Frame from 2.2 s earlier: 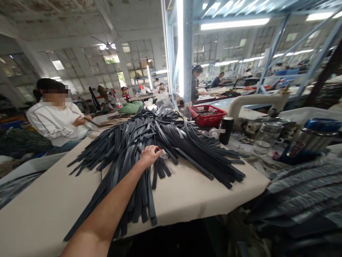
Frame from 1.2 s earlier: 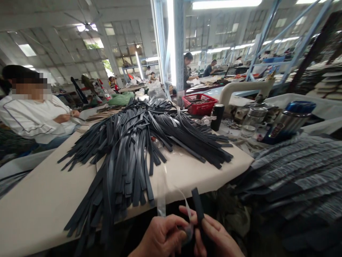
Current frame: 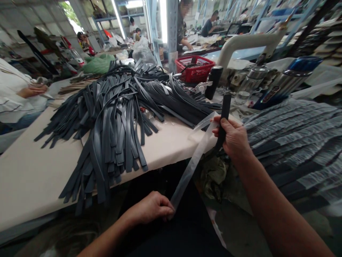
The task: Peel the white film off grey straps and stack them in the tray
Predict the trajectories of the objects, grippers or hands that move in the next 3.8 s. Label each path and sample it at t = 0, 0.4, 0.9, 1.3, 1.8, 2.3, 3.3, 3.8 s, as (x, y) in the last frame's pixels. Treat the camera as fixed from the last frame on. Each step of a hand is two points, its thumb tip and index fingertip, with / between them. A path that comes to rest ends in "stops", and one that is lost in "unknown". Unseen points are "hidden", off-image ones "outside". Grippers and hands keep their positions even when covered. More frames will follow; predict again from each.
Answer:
grey strap: (223, 128) (225, 178) (225, 216) (221, 206) (219, 199) (217, 198) (214, 189) (215, 184)
translucent white film sleeve: (196, 158) (190, 172) (214, 205) (213, 203) (214, 203) (208, 180) (208, 175) (212, 179)
left hand: (171, 213)/(174, 218) (199, 197)/(199, 203) (209, 180)/(211, 186) (206, 179)/(208, 184) (206, 179)/(208, 182) (207, 178)/(209, 180) (207, 181)/(212, 183) (210, 183)/(213, 186)
right hand: (219, 117)/(215, 119) (223, 173)/(216, 174) (231, 223)/(232, 243) (224, 210)/(225, 227) (223, 206)/(225, 222) (223, 205)/(217, 197) (221, 197)/(215, 182) (220, 191)/(215, 178)

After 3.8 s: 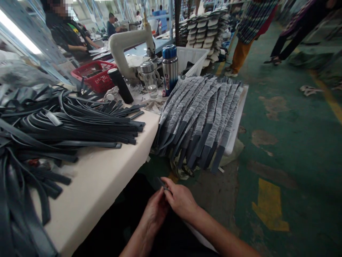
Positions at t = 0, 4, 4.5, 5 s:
grey strap: (165, 186) (216, 140) (216, 121) (222, 117)
translucent white film sleeve: (160, 183) (211, 145) (219, 117) (225, 114)
right hand: (168, 192)/(162, 181) (247, 105)/(241, 116) (232, 76)/(233, 79) (235, 79)/(237, 77)

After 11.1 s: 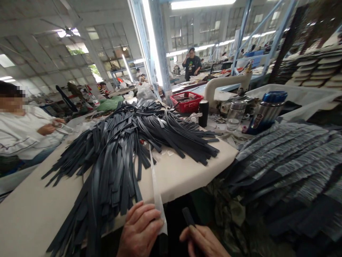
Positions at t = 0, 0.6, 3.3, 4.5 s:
grey strap: (190, 221) (177, 205) (203, 213) outside
translucent white film sleeve: (157, 193) (165, 194) (175, 190) (181, 199)
left hand: (158, 228)/(167, 224) (171, 243)/(176, 234) (149, 232)/(150, 244) (206, 240)/(209, 247)
right hand: (189, 224)/(181, 243) (168, 210)/(175, 219) (188, 212)/(191, 223) (194, 251)/outside

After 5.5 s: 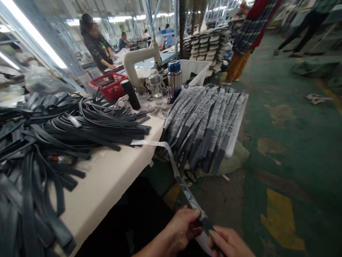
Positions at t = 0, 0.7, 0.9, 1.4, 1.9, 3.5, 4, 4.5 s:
grey strap: (206, 225) (178, 204) (178, 201) (181, 203) (177, 195) hidden hidden (170, 190)
translucent white film sleeve: (175, 171) (172, 189) (170, 184) (169, 185) (166, 184) hidden hidden (185, 212)
left hand: (199, 207)/(201, 212) (173, 190)/(176, 191) (171, 190)/(175, 191) (177, 192)/(180, 194) (172, 187)/(174, 189) unknown

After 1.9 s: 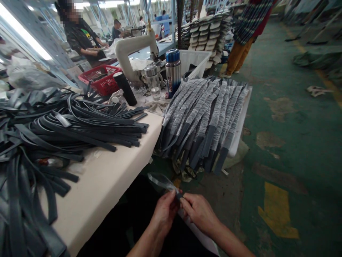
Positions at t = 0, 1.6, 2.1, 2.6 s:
grey strap: (178, 196) hidden hidden (171, 192)
translucent white film sleeve: (167, 185) hidden hidden (187, 214)

